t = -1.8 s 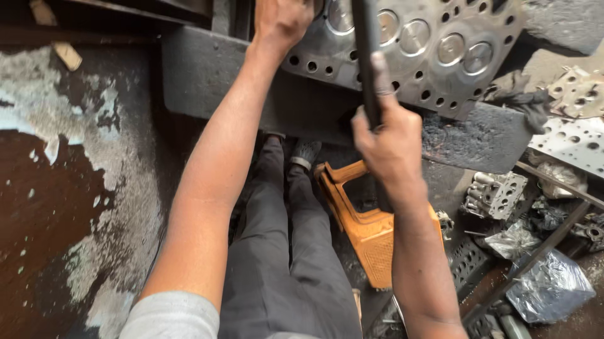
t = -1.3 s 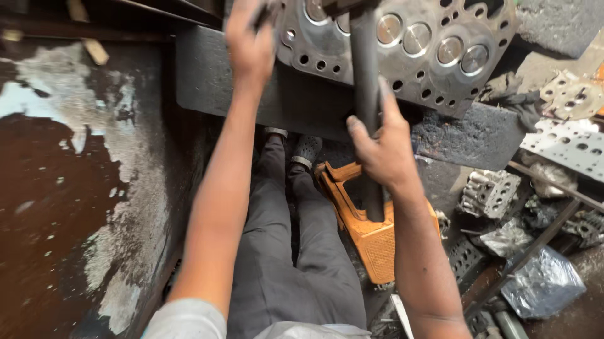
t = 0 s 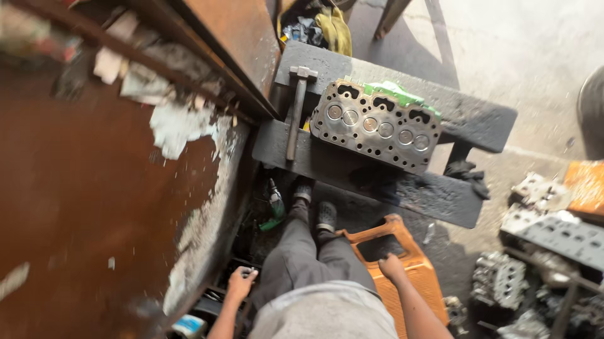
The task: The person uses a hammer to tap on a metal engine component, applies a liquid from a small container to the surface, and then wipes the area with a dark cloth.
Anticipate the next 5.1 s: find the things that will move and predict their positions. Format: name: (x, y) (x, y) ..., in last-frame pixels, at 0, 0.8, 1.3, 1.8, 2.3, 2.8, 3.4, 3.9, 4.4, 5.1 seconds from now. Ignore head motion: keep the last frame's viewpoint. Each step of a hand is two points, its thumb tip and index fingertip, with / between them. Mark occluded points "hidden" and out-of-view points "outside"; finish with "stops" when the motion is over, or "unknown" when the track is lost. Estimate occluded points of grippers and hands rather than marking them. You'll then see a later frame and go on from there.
small metal punch: (248, 274) outside outside outside outside hidden hidden hidden hidden hidden
left hand: (259, 266)/(253, 266) outside outside outside outside outside outside (132, 305)/(121, 305) outside outside
right hand: (376, 255)/(379, 251) (339, 258)/(341, 249) (314, 316)/(323, 303) (302, 322)/(308, 311) (305, 302)/(310, 296) (297, 322)/(300, 307) (303, 302)/(308, 291) (315, 288)/(318, 271) outside outside

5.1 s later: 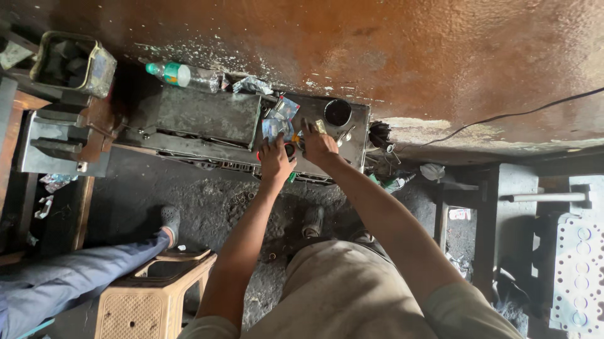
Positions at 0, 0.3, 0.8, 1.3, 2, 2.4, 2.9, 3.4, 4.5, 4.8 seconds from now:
valve lapping stick with orange suction cup: (304, 142) (298, 147) (434, 296) outside outside outside outside outside outside outside
small red cap with dark paste: (289, 150) (282, 154) (366, 196) (417, 297) outside outside outside stops
small round tin of grey paste: (305, 148) (298, 147) (416, 278) outside outside outside stops
round tin of black oil: (337, 112) (337, 112) (337, 112) hidden hidden hidden hidden hidden (328, 186) (364, 163)
left hand: (295, 159)/(280, 132) (288, 160)/(275, 134) (390, 227)/(398, 199) outside outside outside outside (439, 333)/(440, 321) (332, 189)/(310, 170) (362, 169)/(346, 139)
right hand: (306, 153)/(303, 118) (295, 158)/(301, 118) (430, 294)/(471, 307) outside outside outside outside outside outside outside

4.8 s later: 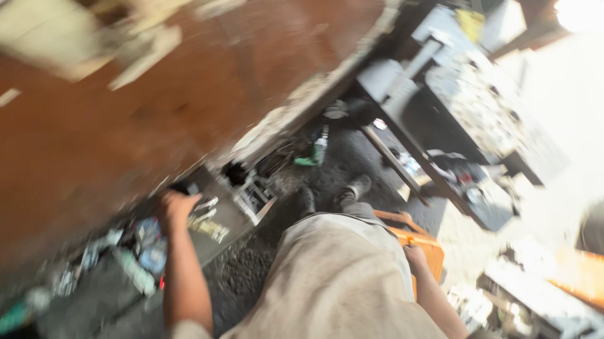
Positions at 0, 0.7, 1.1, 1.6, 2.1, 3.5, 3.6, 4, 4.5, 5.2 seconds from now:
valve lapping stick with orange suction cup: (412, 250) (457, 285) (570, 324) (597, 334) (580, 327) outside outside outside outside outside
round tin of black oil: (183, 192) (406, 231) (526, 276) (560, 306) (562, 315) (517, 312) stops
left hand: (203, 194)/(170, 192) (412, 255)/(415, 215) (538, 303)/(537, 262) outside (506, 247)/(488, 220) outside outside outside outside/(580, 338) outside
right hand: (399, 241)/(400, 247) (434, 280)/(487, 258) (542, 308)/outside (574, 314)/outside (571, 305)/outside outside (603, 294)/outside outside outside outside

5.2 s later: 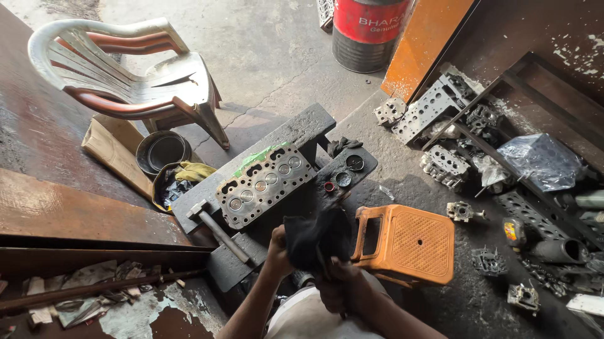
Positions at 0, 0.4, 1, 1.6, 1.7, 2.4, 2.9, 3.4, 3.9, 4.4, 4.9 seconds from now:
valve lapping stick with orange suction cup: (324, 266) (375, 261) (380, 237) (394, 247) (396, 249) (396, 217) (384, 226) (382, 226) (336, 224) (282, 266) (351, 274)
dark cloth: (316, 240) (353, 229) (361, 233) (366, 240) (362, 244) (297, 270) outside outside outside outside (308, 307)
orange plastic stool: (408, 243) (408, 243) (408, 243) (408, 243) (408, 243) (374, 220) (378, 221) (379, 226) (335, 229) (287, 261) (278, 270)
left hand: (308, 241)/(306, 240) (365, 239)/(366, 225) (395, 241)/(393, 233) (388, 261)/(387, 251) (375, 261)/(378, 250) (315, 263)/(314, 254) (342, 338)/outside outside outside outside (313, 328)/(310, 312)
right hand: (333, 261)/(322, 280) (387, 248)/(377, 262) (414, 249)/(409, 222) (423, 271)/(420, 249) (418, 266)/(416, 250) (398, 217)/(391, 205) (376, 220)/(376, 218) (365, 226)/(366, 229) (318, 228)/(320, 230) (268, 274)/(265, 278) (344, 283)/(345, 282)

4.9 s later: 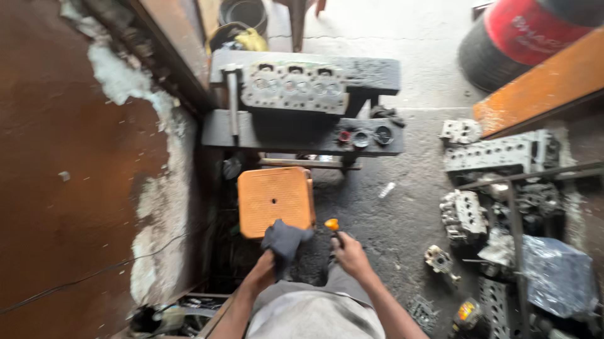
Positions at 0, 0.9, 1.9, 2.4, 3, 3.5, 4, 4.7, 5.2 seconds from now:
long-handled hammer: (233, 102) (233, 102) (233, 102) (233, 102) (233, 102) (272, 102) (275, 80) (473, 196) (501, 263)
valve lapping stick with orange suction cup: (340, 241) (421, 149) (408, 144) (382, 109) (369, 127) stops
dark cloth: (284, 241) (377, 193) (338, 170) (322, 140) (325, 149) (325, 149) (325, 149) hidden hidden
left hand: (282, 258)/(288, 243) (429, 167)/(423, 163) (406, 140)/(401, 143) (381, 114)/(373, 110) (356, 114)/(350, 105) (298, 118)/(290, 124) (310, 110)/(304, 107) (462, 197)/(469, 195) (396, 158)/(399, 143)
right hand: (334, 240)/(335, 241) (456, 194)/(451, 191) (412, 217)/(406, 220) (440, 196)/(441, 201) (431, 211)/(434, 218) (435, 212)/(439, 219) (427, 213)/(434, 218) (478, 191)/(471, 189) (504, 252)/(499, 255)

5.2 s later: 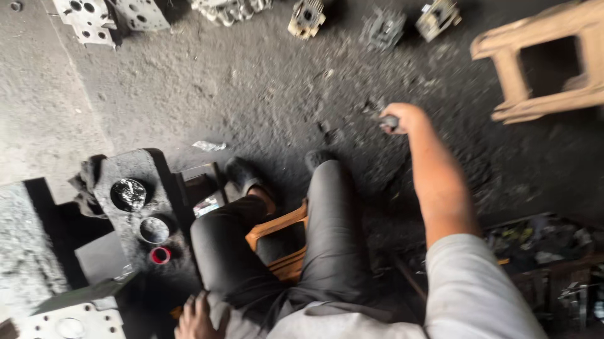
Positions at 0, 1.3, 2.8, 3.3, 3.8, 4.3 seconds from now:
long-handled hammer: (389, 121) (350, 111) hidden hidden hidden hidden
valve lapping stick with orange suction cup: (176, 315) (176, 315) (164, 307) outside outside (184, 333)
dark cloth: hidden hidden (201, 235) (177, 239) (171, 231) (214, 233)
left hand: (230, 308)/(204, 290) (195, 259)/(168, 256) (190, 322)/(180, 323) outside outside outside
right hand: (377, 115)/(378, 118) (313, 110)/(311, 109) (279, 187)/(286, 169) outside outside (192, 300)/(183, 283)

